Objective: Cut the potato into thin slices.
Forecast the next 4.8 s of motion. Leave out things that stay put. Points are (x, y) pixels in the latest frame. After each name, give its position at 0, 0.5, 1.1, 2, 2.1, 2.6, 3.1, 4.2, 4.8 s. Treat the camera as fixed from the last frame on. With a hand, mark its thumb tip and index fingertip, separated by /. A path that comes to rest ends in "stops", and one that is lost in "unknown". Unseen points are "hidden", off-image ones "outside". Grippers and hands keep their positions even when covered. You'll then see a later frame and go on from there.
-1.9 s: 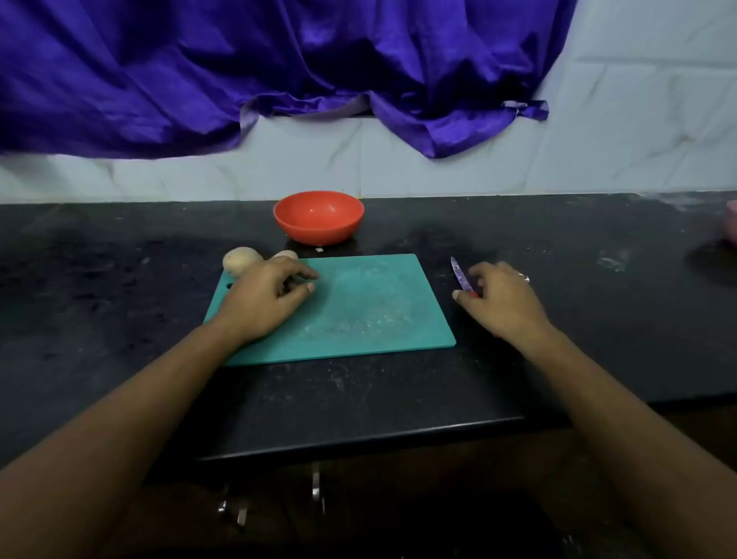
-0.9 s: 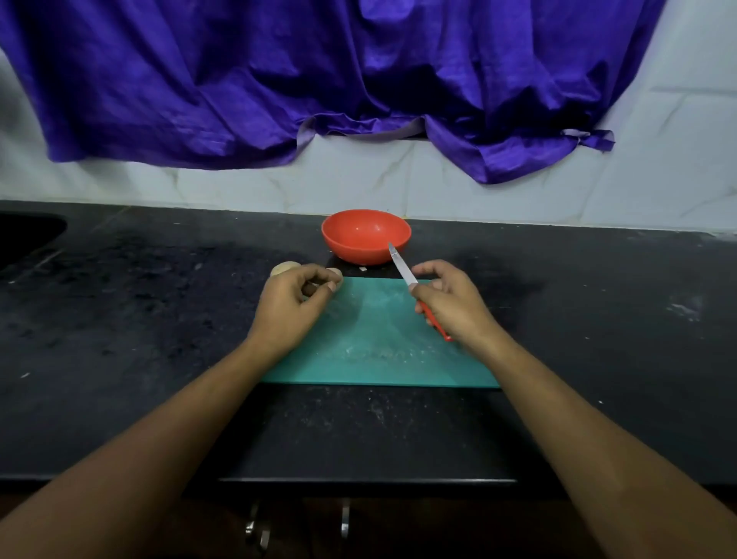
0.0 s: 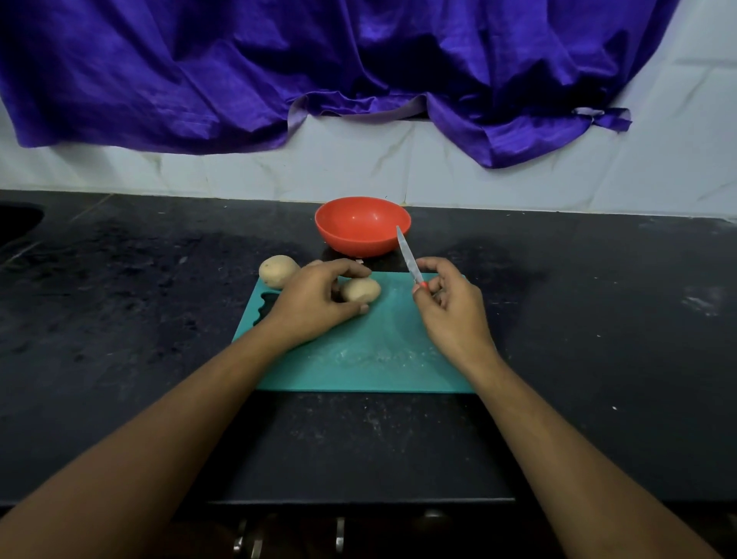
small knife with red handle: (420, 281) (400, 293) (392, 297) (387, 291) (387, 292) (384, 292) (390, 311) (384, 291) (387, 311)
left hand: (368, 307)/(367, 274) (370, 306)/(364, 276) (368, 305)/(355, 281) (368, 309)/(358, 286) stops
right hand: (420, 286)/(414, 265) (400, 295)/(395, 269) (397, 302)/(389, 276) (390, 297)/(383, 275) (389, 297)/(381, 274) (391, 301)/(382, 272) (398, 316)/(386, 290) (384, 293)/(378, 266) (392, 312)/(381, 292)

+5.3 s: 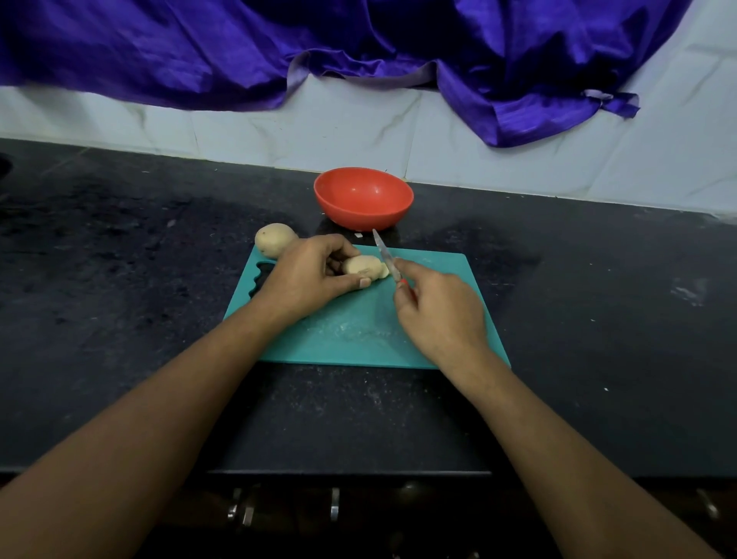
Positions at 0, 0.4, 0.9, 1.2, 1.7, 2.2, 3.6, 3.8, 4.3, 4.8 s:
small knife with red handle: (396, 274) (390, 271) (388, 267) (386, 263) (384, 277) (393, 289) (386, 270) (386, 280) (388, 293) (409, 291)
right hand: (400, 280)/(391, 254) (392, 274)/(385, 248) (390, 271)/(383, 244) (388, 268)/(379, 240) (389, 278)/(375, 252) (400, 290)/(384, 271) (390, 271)/(377, 249) (392, 280)/(379, 256) (392, 290)/(381, 278) (417, 292)/(405, 272)

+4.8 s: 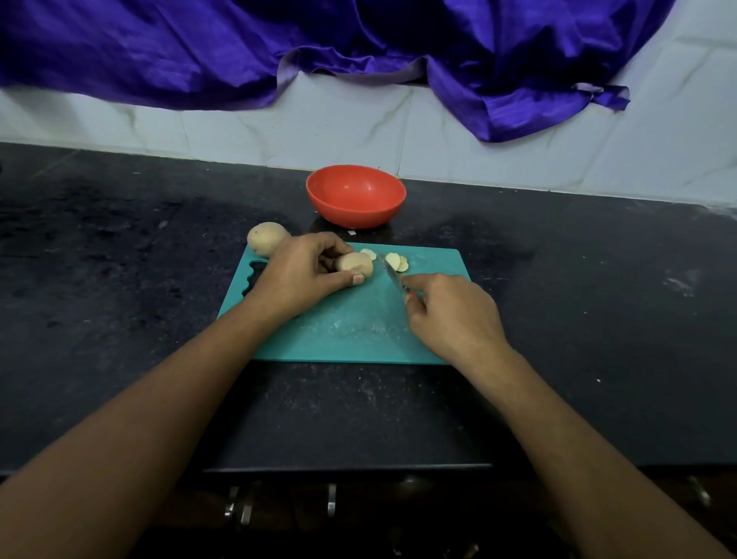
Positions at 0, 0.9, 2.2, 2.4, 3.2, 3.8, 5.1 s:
small knife with red handle: (402, 287) (373, 257) (383, 292) (391, 290) (380, 288) (407, 283) (358, 257)
right hand: (410, 288)/(398, 269) (376, 256)/(365, 235) (387, 290)/(375, 267) (399, 290)/(386, 268) (381, 282)/(367, 262) (413, 282)/(401, 262) (368, 268)/(357, 245)

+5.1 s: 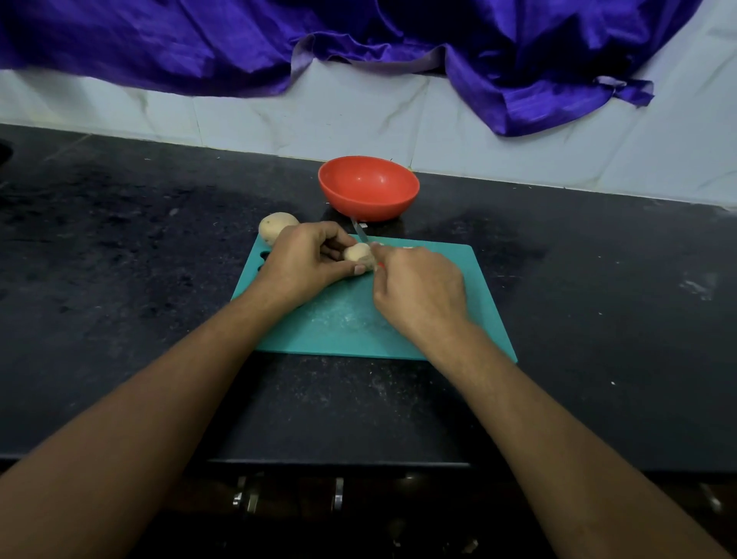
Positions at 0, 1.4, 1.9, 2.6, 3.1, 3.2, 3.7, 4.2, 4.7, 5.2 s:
small knife with red handle: (371, 250) (385, 281) (399, 276) (383, 251) (372, 246) (369, 243) (380, 281) (401, 276) (399, 252) (375, 251)
right hand: (381, 261)/(370, 238) (394, 283)/(378, 270) (405, 277)/(395, 263) (389, 251)/(377, 228) (377, 249)/(366, 231) (370, 250)/(366, 232) (387, 280)/(379, 267) (409, 277)/(397, 268) (404, 253)/(392, 235) (373, 252)/(366, 237)

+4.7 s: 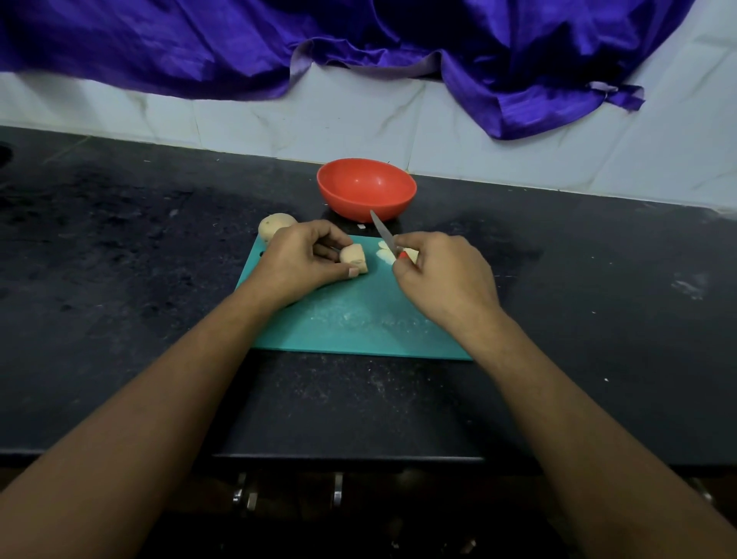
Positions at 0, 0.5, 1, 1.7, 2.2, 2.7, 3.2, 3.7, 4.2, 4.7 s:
small knife with red handle: (397, 251) (374, 250) (376, 248) (376, 262) (383, 278) (407, 255) (377, 248) (377, 247) (380, 277) (387, 273)
left hand: (360, 272)/(349, 248) (362, 267)/(352, 250) (363, 262)/(358, 243) (367, 261)/(361, 244) (367, 260)/(357, 244) (364, 262)/(359, 237) (364, 266)/(357, 248) (366, 263)/(361, 247) stops
right hand: (402, 253)/(391, 235) (372, 252)/(365, 237) (376, 249)/(372, 238) (379, 266)/(367, 247) (390, 274)/(378, 270) (413, 254)/(405, 239) (382, 249)/(373, 233) (376, 249)/(372, 242) (383, 277)/(380, 275) (391, 273)/(382, 262)

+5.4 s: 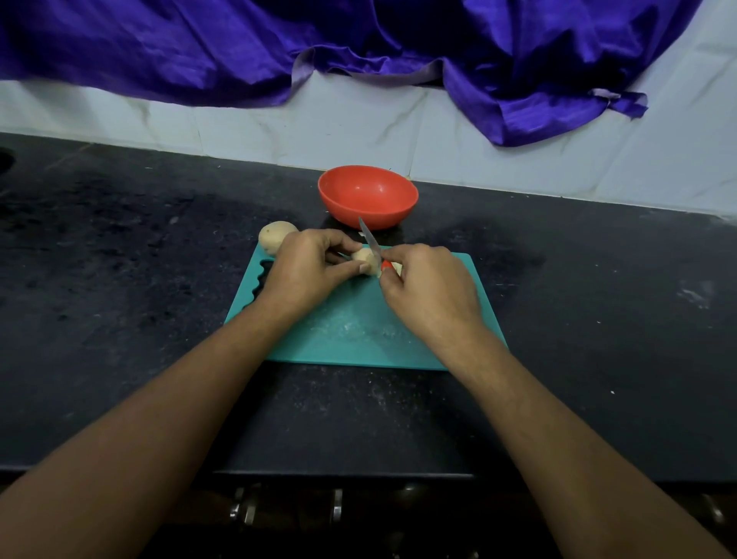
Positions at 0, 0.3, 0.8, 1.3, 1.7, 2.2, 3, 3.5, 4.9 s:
small knife with red handle: (382, 259) (378, 257) (379, 278) (382, 283) (407, 268) (397, 268) (379, 259) (374, 256) (391, 257)
right hand: (384, 260)/(378, 249) (379, 260)/(374, 252) (380, 279)/(376, 270) (385, 283)/(378, 277) (415, 272)/(407, 257) (401, 267)/(392, 259) (383, 257)/(376, 246) (375, 260)/(368, 253) (394, 256)/(386, 242)

